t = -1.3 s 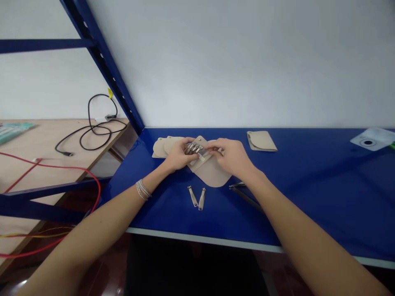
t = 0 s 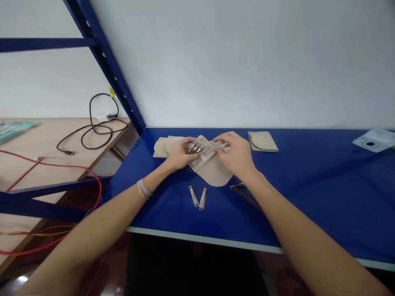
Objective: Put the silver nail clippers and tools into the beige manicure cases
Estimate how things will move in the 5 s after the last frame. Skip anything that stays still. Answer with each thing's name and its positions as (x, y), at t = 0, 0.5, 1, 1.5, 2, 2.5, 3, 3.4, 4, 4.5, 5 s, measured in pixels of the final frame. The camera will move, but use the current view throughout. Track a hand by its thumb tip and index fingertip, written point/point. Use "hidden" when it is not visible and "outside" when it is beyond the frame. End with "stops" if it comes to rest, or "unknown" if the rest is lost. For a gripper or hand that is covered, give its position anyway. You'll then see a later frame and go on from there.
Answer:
beige manicure case: (206, 162) (206, 162) (206, 162) (206, 162) (206, 162) (206, 162) (206, 162) (206, 162) (207, 161) (206, 161) (203, 149)
flat silver nail file: (213, 147) (211, 149) (210, 149) (209, 149) (207, 150) (207, 151) (207, 151) (206, 151) (205, 149) (203, 149) (191, 147)
left hand: (202, 156)/(200, 142) (202, 157)/(200, 143) (202, 157)/(200, 143) (202, 157)/(200, 143) (206, 161)/(200, 144) (205, 160)/(200, 144) (205, 161)/(200, 144) (205, 161)/(200, 144) (205, 159)/(200, 143) (205, 158)/(199, 143) (200, 149)/(193, 137)
right hand: (217, 147)/(212, 142) (216, 149)/(210, 147) (216, 150)/(211, 148) (214, 151)/(210, 148) (211, 152)/(211, 149) (211, 152)/(211, 149) (211, 152)/(212, 150) (211, 153)/(213, 150) (213, 143)/(216, 140) (207, 152)/(209, 150) (224, 130)/(218, 138)

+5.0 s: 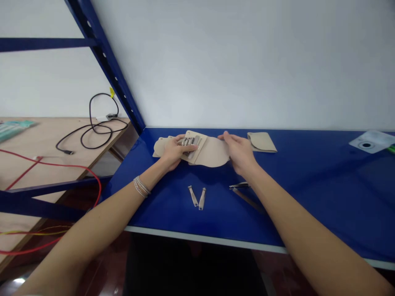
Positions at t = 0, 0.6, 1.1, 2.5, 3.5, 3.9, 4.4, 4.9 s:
beige manicure case: (202, 150) (199, 157) (200, 164) (206, 161) (184, 145) (184, 148) (185, 148) (178, 143)
beige manicure case: hidden hidden hidden hidden (208, 153) (217, 151) (215, 140) (203, 143)
left hand: (200, 149)/(194, 138) (201, 144)/(199, 145) (204, 150)/(204, 153) (205, 151)/(205, 154) (180, 135)/(177, 137) (178, 139)/(174, 138) (185, 135)/(179, 136) (196, 140)/(193, 150)
right hand: (224, 130)/(217, 139) (208, 147)/(207, 147) (206, 150)/(205, 152) (214, 145)/(212, 149) (213, 149)/(213, 144) (206, 159)/(205, 151) (219, 138)/(214, 142) (198, 159)/(194, 158)

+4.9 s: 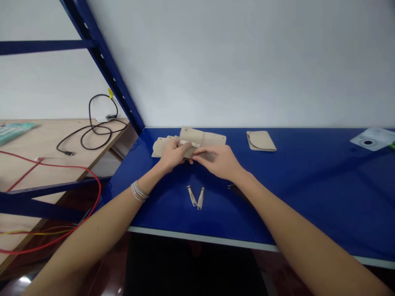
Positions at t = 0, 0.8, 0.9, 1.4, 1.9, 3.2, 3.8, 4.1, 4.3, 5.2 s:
beige manicure case: (201, 143) (201, 145) (201, 144) (201, 150) (205, 161) (205, 166) (204, 168) stops
silver nail clipper: (192, 196) (193, 175) (193, 174) (203, 149) (206, 146) (203, 147) stops
left hand: (194, 140)/(191, 150) (193, 141)/(189, 138) (192, 140)/(189, 139) (194, 141)/(193, 143) (200, 147)/(198, 151) stops
right hand: (196, 159)/(192, 158) (191, 177)/(193, 173) (193, 175)/(193, 175) (205, 149)/(204, 149) (209, 146)/(208, 146) (207, 148)/(206, 149) (203, 148)/(199, 148) (201, 149)/(198, 149) (202, 149)/(199, 150) (205, 149)/(199, 149)

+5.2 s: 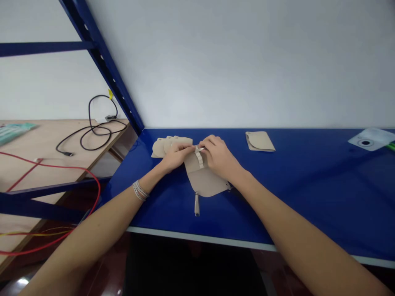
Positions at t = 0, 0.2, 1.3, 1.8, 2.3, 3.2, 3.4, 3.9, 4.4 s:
beige manicure case: (204, 169) (204, 169) hidden (202, 168) (201, 169) (201, 158) (199, 157) (202, 162) (201, 165)
silver nail clipper: (200, 149) (199, 149) (195, 150) (192, 150) (191, 151) (190, 143) (189, 143) (190, 144) (190, 146)
silver nail clipper: (197, 205) (197, 205) (197, 205) (197, 205) (197, 205) (188, 203) (187, 168) (203, 147) (201, 150)
right hand: (205, 149)/(198, 150) (203, 149)/(197, 148) (203, 149)/(199, 151) (203, 149)/(196, 151) (201, 149)/(197, 151) (191, 201)/(188, 199) (193, 169)/(191, 166) (208, 151)/(205, 147) (206, 151)/(201, 150)

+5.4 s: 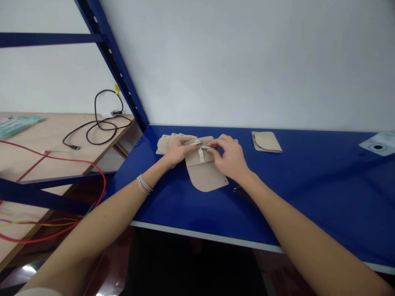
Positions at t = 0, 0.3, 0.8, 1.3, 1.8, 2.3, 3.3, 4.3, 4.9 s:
beige manicure case: (205, 164) (205, 164) (205, 165) (204, 166) (205, 164) (204, 165) (204, 166) (216, 169) (216, 169)
silver nail clipper: (195, 142) (195, 142) (195, 143) (195, 143) (195, 143) (195, 144) (194, 144) (203, 151) (202, 150)
silver nail clipper: (207, 147) (206, 147) (206, 148) (203, 148) (203, 148) (201, 148) (198, 148) (207, 154) (206, 153)
small silver nail clipper: (237, 188) (237, 188) (237, 188) (237, 188) (237, 188) (237, 188) (231, 175) (225, 159) (227, 156)
left hand: (200, 146)/(202, 144) (200, 146)/(202, 145) (200, 147)/(202, 147) (199, 148)/(203, 145) (199, 147)/(201, 143) (200, 146)/(202, 144) (202, 146)/(203, 143) (212, 158)/(210, 143) (211, 157)/(210, 146)
right hand: (211, 149)/(208, 149) (211, 149)/(208, 149) (212, 149)/(207, 149) (209, 148)/(204, 149) (207, 148)/(208, 146) (208, 147)/(205, 148) (233, 179)/(234, 178) (225, 161)/(222, 157) (225, 159)/(221, 156)

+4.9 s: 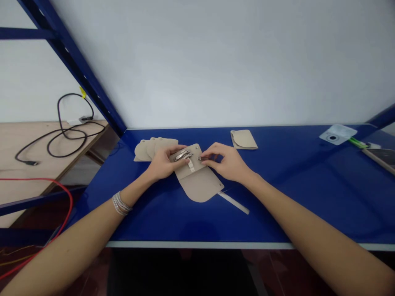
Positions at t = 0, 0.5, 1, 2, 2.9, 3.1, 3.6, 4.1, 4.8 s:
beige manicure case: (197, 172) (197, 169) (199, 163) (200, 168) stops
silver nail clipper: (181, 154) (183, 152) (184, 146) (186, 149) stops
silver nail clipper: (185, 157) (186, 155) (187, 149) (189, 152) stops
small silver nail clipper: (206, 159) (200, 157) (199, 149) (200, 155) stops
left hand: (190, 161)/(189, 149) (192, 158)/(189, 147) (191, 153)/(192, 143) (193, 156)/(192, 144) stops
right hand: (204, 162)/(200, 159) (203, 157)/(197, 154) (203, 149)/(197, 147) (203, 155)/(197, 154) (202, 156)/(197, 156) (202, 156)/(197, 156) (202, 155)/(198, 156) (202, 156)/(198, 156) (200, 158)/(198, 157)

